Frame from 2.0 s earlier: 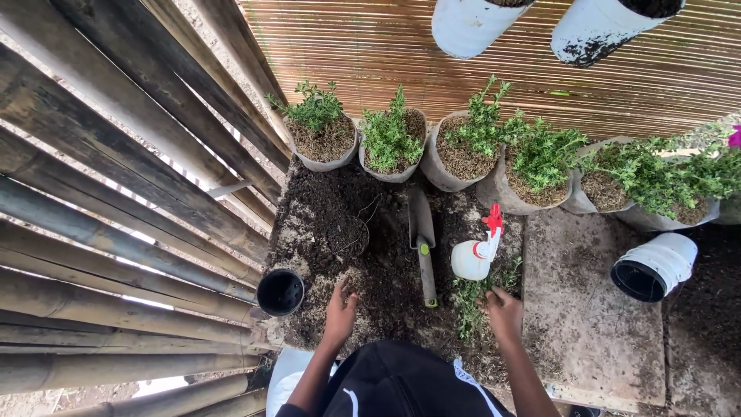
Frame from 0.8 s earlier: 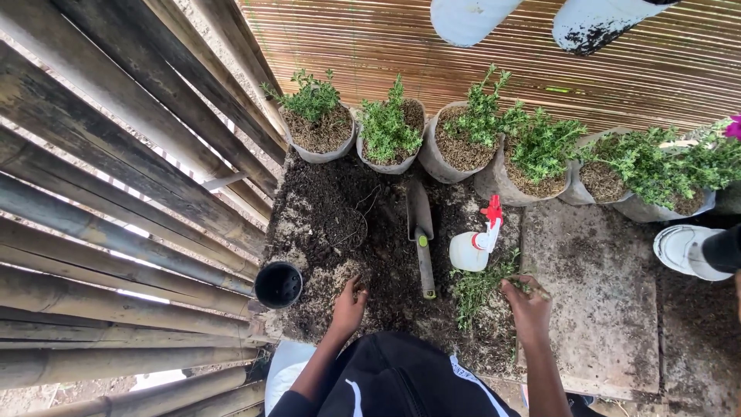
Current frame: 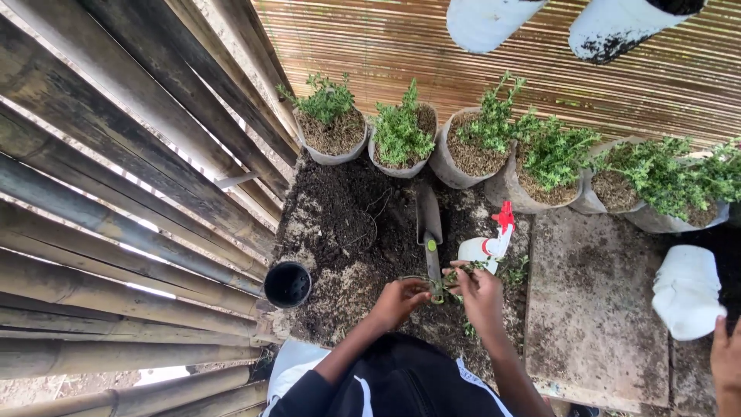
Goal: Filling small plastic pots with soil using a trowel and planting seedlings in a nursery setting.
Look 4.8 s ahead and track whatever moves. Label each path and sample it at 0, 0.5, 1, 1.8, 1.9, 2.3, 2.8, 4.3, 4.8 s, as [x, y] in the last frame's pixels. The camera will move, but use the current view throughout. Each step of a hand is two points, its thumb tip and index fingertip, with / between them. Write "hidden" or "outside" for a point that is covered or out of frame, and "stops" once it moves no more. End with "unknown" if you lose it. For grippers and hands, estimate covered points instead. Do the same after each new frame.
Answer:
small green seedling cutting: [452, 276] [420, 225] [394, 217] [367, 222] [365, 224] [363, 229] [355, 229] stops
left hand: [430, 295]/[430, 285] [412, 285]/[409, 283] [415, 282]/[413, 284] [348, 240]/[333, 231] [344, 237]/[334, 229] [336, 239]/[335, 228] [339, 239]/[338, 227] [339, 240]/[339, 229] [353, 250]/[334, 225]
right hand: [458, 275]/[453, 278] [416, 225]/[409, 220] [391, 216]/[384, 212] [361, 224]/[355, 221] [360, 225]/[356, 220] [366, 226]/[357, 218] [361, 223]/[356, 221] [358, 225]/[355, 223] [372, 238]/[364, 215]

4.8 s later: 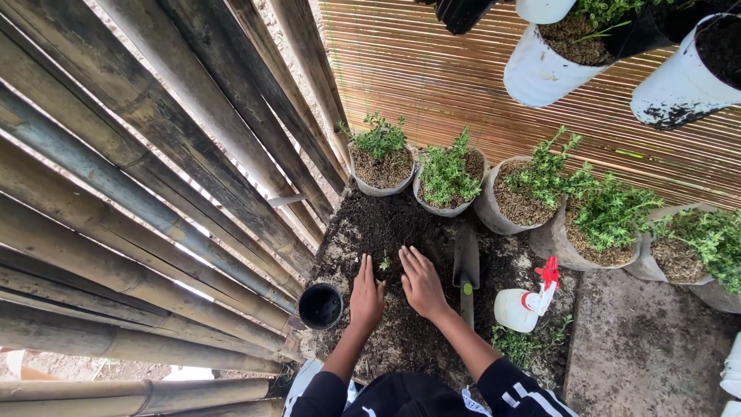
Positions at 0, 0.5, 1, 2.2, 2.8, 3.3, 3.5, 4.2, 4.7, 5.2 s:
white spray bottle with red trigger: [520, 307] [520, 307] [520, 307] [500, 341] [460, 357] [458, 363] [456, 364] [458, 364] [531, 309] [530, 294]
left hand: [384, 282]/[369, 255] [380, 264]/[381, 253] [375, 267]/[382, 246] [359, 331]/[359, 312] [355, 343]/[358, 325] [358, 342]/[362, 325] [358, 343]/[361, 325] [361, 340]/[363, 324] [370, 324]/[372, 309] [377, 285]/[373, 273]
right hand: [404, 273]/[399, 250] [390, 270]/[386, 246] [393, 288]/[388, 264] [474, 306]/[473, 289] [420, 311]/[430, 320] [420, 317]/[431, 327] [419, 318]/[433, 329] [424, 315]/[435, 327] [548, 274]/[545, 258] [530, 282]/[557, 275]

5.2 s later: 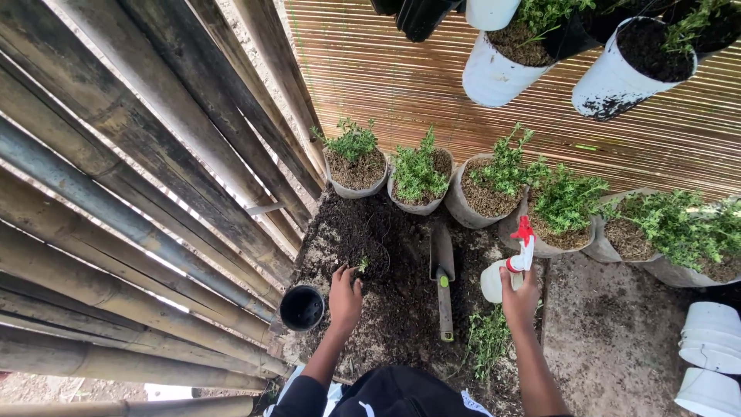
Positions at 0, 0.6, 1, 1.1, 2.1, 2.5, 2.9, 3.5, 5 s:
small green seedling cutting: [362, 264] [362, 264] [360, 259] [359, 260] [363, 212] [447, 47] outside outside outside
soil-filled black pot with wire hanger: [370, 261] [370, 261] [369, 266] [369, 267] [376, 222] [451, 77] outside outside outside
left hand: [356, 280]/[353, 269] [347, 269]/[353, 269] [347, 267]/[354, 269] [347, 267]/[353, 269] [344, 216]/[347, 223] [406, 43]/[409, 53] outside outside outside
right hand: [500, 266]/[524, 258] [510, 274]/[545, 268] [387, 243]/[399, 225] [382, 240]/[392, 223] [410, 202]/[399, 190] [509, 27]/outside outside outside outside

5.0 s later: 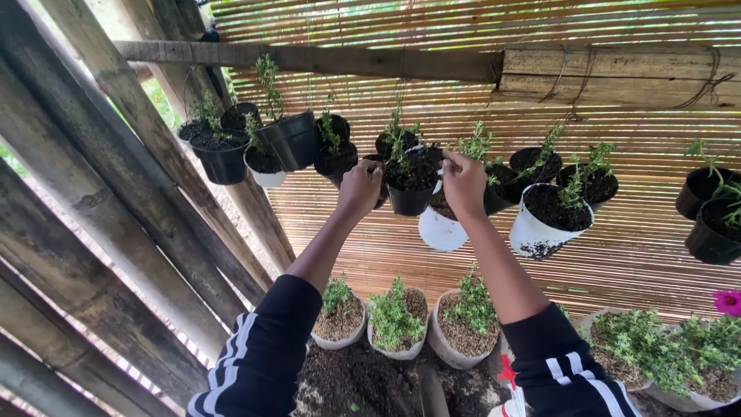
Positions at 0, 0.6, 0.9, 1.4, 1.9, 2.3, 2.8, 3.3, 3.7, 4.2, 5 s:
soil-filled black pot with wire hanger: [411, 182] [412, 199] stops
garden trowel with grey and green handle: [432, 394] [432, 394] [432, 394] outside outside [322, 398] outside outside outside outside outside
left hand: [378, 170]/[379, 169] [318, 394]/[307, 348] outside outside outside outside outside outside outside outside outside
right hand: [445, 163]/[442, 154] [403, 373]/[411, 347] outside outside outside [337, 416]/outside outside outside outside outside outside

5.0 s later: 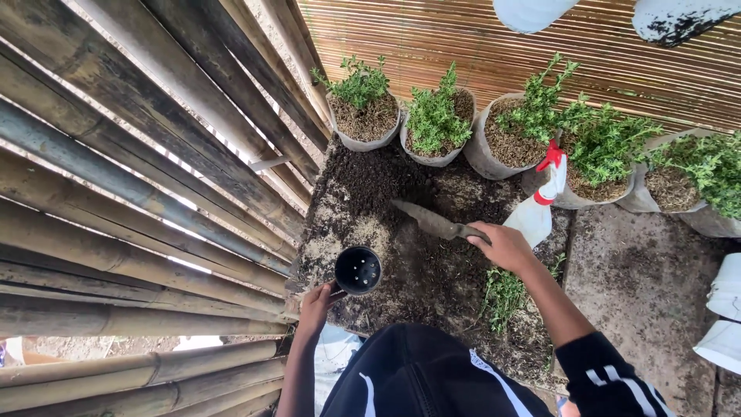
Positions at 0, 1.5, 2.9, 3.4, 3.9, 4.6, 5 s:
garden trowel with grey and green handle: [440, 226] [432, 216] [400, 169] [423, 185] [430, 211] [430, 219] [439, 233]
small round black plastic pot: [358, 270] [382, 253] stops
left hand: [330, 284]/[342, 278] [358, 195]/[336, 177] [353, 184]/[339, 164] [363, 178]/[348, 165] [373, 175]/[366, 169] [396, 185]/[388, 172] [355, 239]/[353, 226]
right hand: [470, 239]/[465, 230] [453, 251]/[452, 219] [416, 187]/[414, 180] [446, 237]/[444, 201] [426, 242]/[438, 225] [441, 243]/[443, 233] [475, 259]/[470, 245]

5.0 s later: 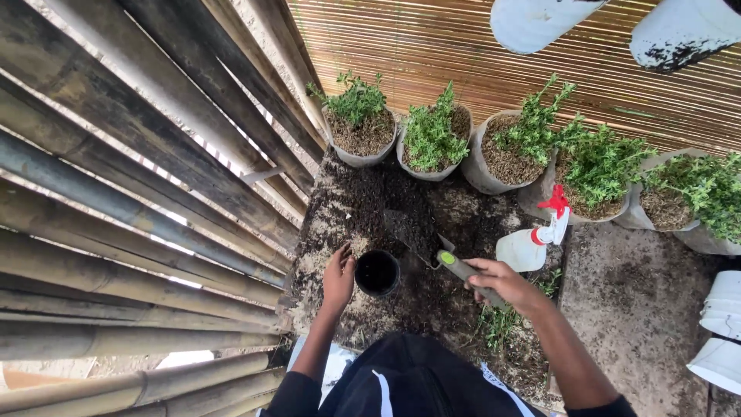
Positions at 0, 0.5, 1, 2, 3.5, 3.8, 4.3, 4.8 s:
garden trowel with grey and green handle: [435, 253] [411, 280] [407, 278] [439, 240] [423, 238] [430, 255] [401, 266] [454, 234]
left hand: [350, 258]/[349, 244] [357, 279]/[356, 268] [358, 279]/[357, 262] [354, 222]/[341, 206] [396, 212]/[384, 194] [344, 250]/[343, 235] [354, 273]/[352, 261] [346, 242]/[333, 227]
right hand: [472, 281]/[467, 265] [438, 282]/[443, 287] [431, 287]/[435, 288] [466, 268]/[467, 252] [438, 270]/[440, 244] [475, 278]/[464, 260] [419, 265]/[430, 276] [474, 276]/[475, 249]

